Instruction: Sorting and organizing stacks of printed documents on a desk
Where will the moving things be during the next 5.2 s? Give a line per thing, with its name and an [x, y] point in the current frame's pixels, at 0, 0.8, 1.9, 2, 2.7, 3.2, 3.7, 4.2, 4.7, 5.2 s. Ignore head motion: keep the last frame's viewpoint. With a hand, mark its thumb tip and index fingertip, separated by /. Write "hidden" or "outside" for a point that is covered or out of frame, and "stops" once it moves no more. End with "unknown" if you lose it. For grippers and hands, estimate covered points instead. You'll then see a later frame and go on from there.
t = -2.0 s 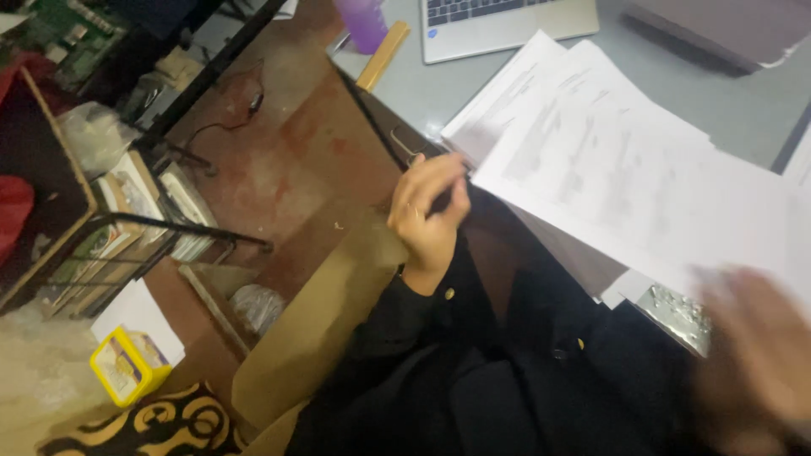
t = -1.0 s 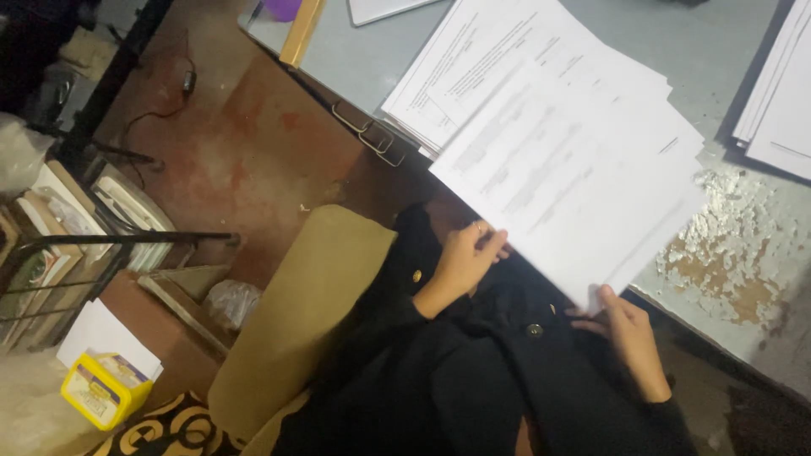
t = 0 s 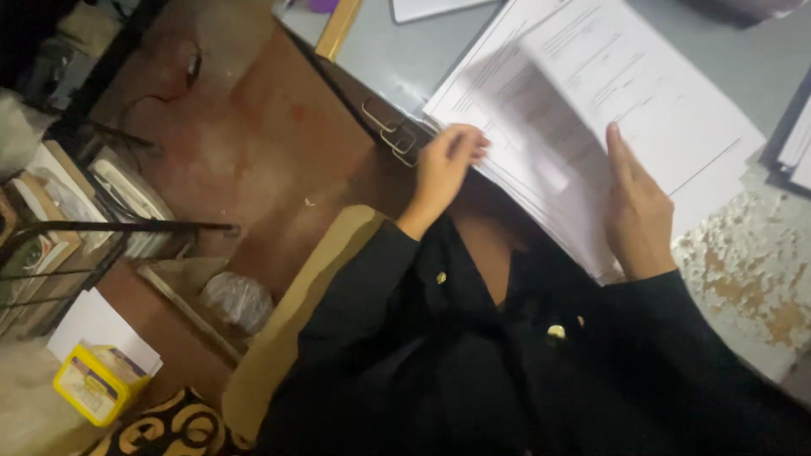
bundle of printed white sheets: [627, 127] [676, 53] [574, 106] [573, 106] [665, 41] [626, 112] [633, 104] [585, 100] [600, 94] [600, 100]
left hand: [472, 134]/[481, 139] [442, 112]/[435, 102] [446, 106]/[438, 86] [458, 113]/[455, 94] [437, 98]/[457, 94] [431, 100]/[447, 94] [423, 101]/[424, 89] [432, 101]/[433, 85] [430, 101]/[440, 91] [458, 122]/[448, 113]
right hand: [627, 185]/[612, 133] [699, 149]/[705, 90] [523, 176]/[525, 155] [521, 177]/[522, 154] [680, 128]/[664, 124] [548, 187]/[567, 170] [592, 153]/[584, 141] [545, 169]/[535, 165] [586, 159]/[569, 132] [585, 171]/[558, 146]

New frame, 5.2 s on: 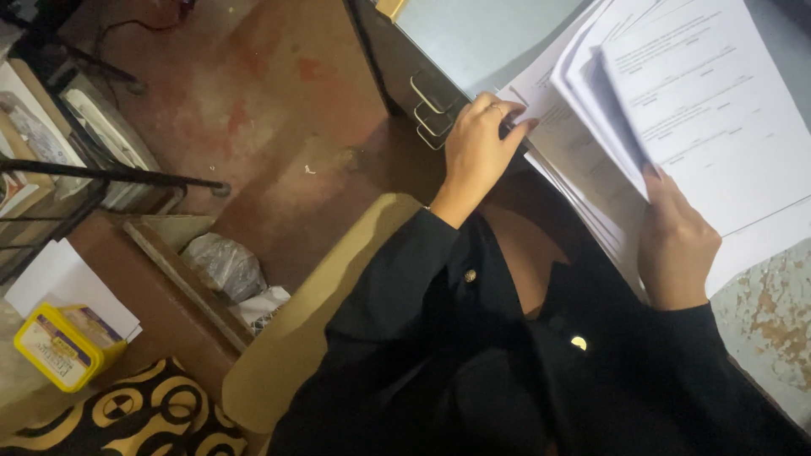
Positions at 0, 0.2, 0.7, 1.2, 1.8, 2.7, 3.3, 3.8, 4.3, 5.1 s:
bundle of printed white sheets: [710, 127] [701, 126] [717, 126] [782, 87] [740, 152] [733, 143] [742, 140] [718, 121] [719, 116] [715, 129]
left hand: [534, 123]/[520, 110] [536, 122]/[533, 107] [559, 135]/[581, 99] [519, 95]/[534, 85] [532, 104]/[546, 90] [519, 98]/[534, 90] [511, 97]/[531, 93] [522, 124]/[526, 94] [532, 115]/[538, 78] [548, 141]/[552, 126]
right hand: [669, 200]/[646, 169] [659, 209]/[635, 176] [656, 207]/[654, 174] [746, 194]/[764, 147] [632, 206]/[649, 183] [618, 204]/[649, 177] [657, 196]/[658, 173] [654, 196]/[635, 171] [661, 183]/[653, 154] [583, 182]/[630, 153]

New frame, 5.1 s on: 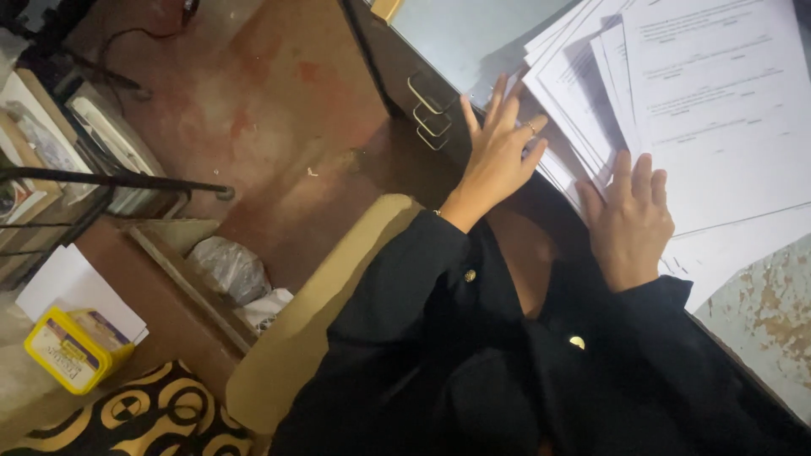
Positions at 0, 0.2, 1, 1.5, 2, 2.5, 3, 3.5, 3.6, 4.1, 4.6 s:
bundle of printed white sheets: [710, 127] [715, 130] [664, 253] [639, 257] [693, 276] outside outside outside [805, 272] outside outside
left hand: [544, 142]/[548, 126] [557, 150]/[564, 128] [504, 153]/[525, 162] [504, 219]/[500, 199] [542, 239]/[530, 212] [632, 211]/[602, 157] [669, 259]/[702, 168] [651, 213]/[648, 173] [641, 209]/[637, 182] [646, 208]/[621, 174] [650, 210]/[654, 171]
right hand: [579, 181]/[626, 152] [588, 178]/[628, 153] [604, 341]/[594, 310] [723, 368]/[707, 382] [702, 351]/[685, 342] outside outside [807, 287]/outside outside [780, 314]/[787, 294] outside

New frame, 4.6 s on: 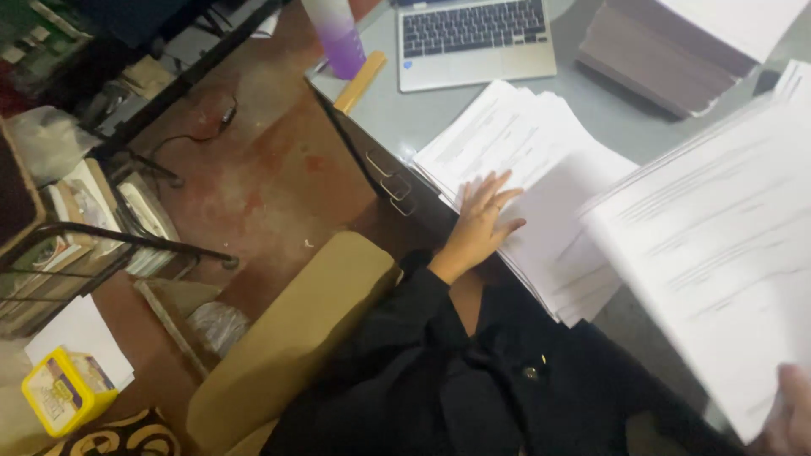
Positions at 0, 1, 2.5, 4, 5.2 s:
bundle of printed white sheets: [729, 260] outside [677, 201] hidden hidden
bundle of printed white sheets: [545, 190] [545, 190] [545, 190] [667, 190] [586, 151]
left hand: [524, 223]/[522, 194] [526, 231]/[521, 192] [366, 152]/[372, 145] [374, 154]/[381, 147] [400, 154]/[402, 142]
right hand: [775, 363]/[776, 370] [793, 237]/[793, 253] [484, 214]/[505, 203] [633, 248]/[625, 247] [597, 221]/[598, 182]

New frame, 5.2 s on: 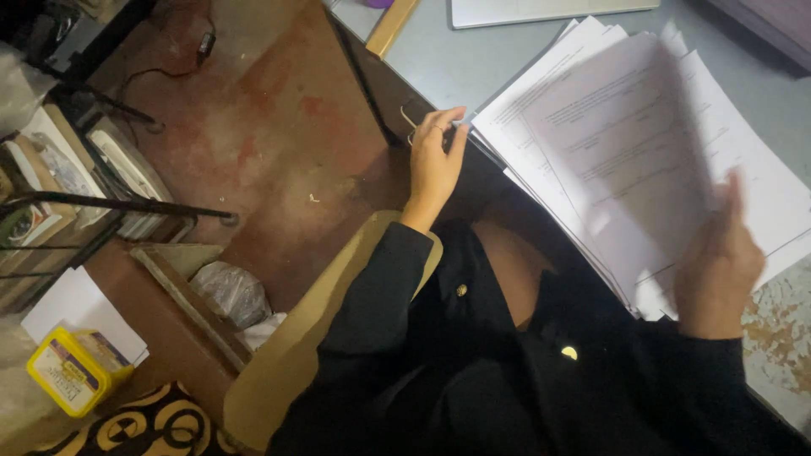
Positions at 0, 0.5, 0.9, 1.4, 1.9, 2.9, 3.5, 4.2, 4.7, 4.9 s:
bundle of printed white sheets: [703, 127] [711, 159] [683, 169] [682, 172] [771, 101] [693, 124] [674, 156] [752, 116] [649, 141] [652, 135]
left hand: [463, 125]/[465, 108] [489, 144]/[488, 120] [489, 141]/[490, 121] [490, 142]/[492, 122] [486, 144]/[490, 119] [501, 151]/[506, 113] [501, 158]/[513, 127] [491, 144]/[488, 113] [483, 151]/[491, 119] [487, 150]/[491, 116]
right hand: [720, 224]/[736, 177] [689, 236]/[676, 220] [600, 226]/[611, 215] [602, 222]/[612, 209] [736, 210]/[716, 213] [690, 213]/[682, 166] [575, 215]/[608, 205] [760, 205]/[771, 165] [576, 209]/[602, 194] [592, 207]/[603, 190]

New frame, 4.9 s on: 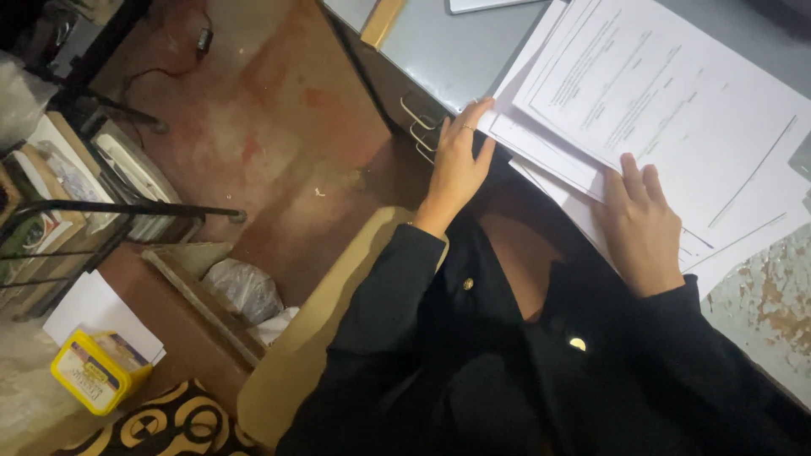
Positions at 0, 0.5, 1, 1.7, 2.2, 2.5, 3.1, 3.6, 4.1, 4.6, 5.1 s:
bundle of printed white sheets: [665, 114] [742, 69] [696, 138] [726, 108] [643, 146] [648, 137] [694, 114] [687, 121] [718, 119] [721, 125] [638, 245]
left hand: [489, 138]/[493, 102] [491, 135]/[486, 97] [492, 134]/[492, 100] [481, 139]/[488, 99] [489, 134]/[481, 93] [514, 145]/[463, 82] [515, 153]/[514, 118] [521, 152]/[531, 141] [535, 169]/[560, 129] [561, 152]/[568, 121] [506, 192]/[516, 200]
right hand: [601, 193]/[613, 175] [742, 187]/[736, 129] [599, 211]/[632, 180] [709, 201]/[729, 144] [578, 209]/[596, 176] [591, 211]/[598, 168] [658, 195]/[664, 159] [667, 167]/[670, 207] [678, 168]/[677, 211] [677, 201]/[666, 164] [589, 341]/[594, 309]

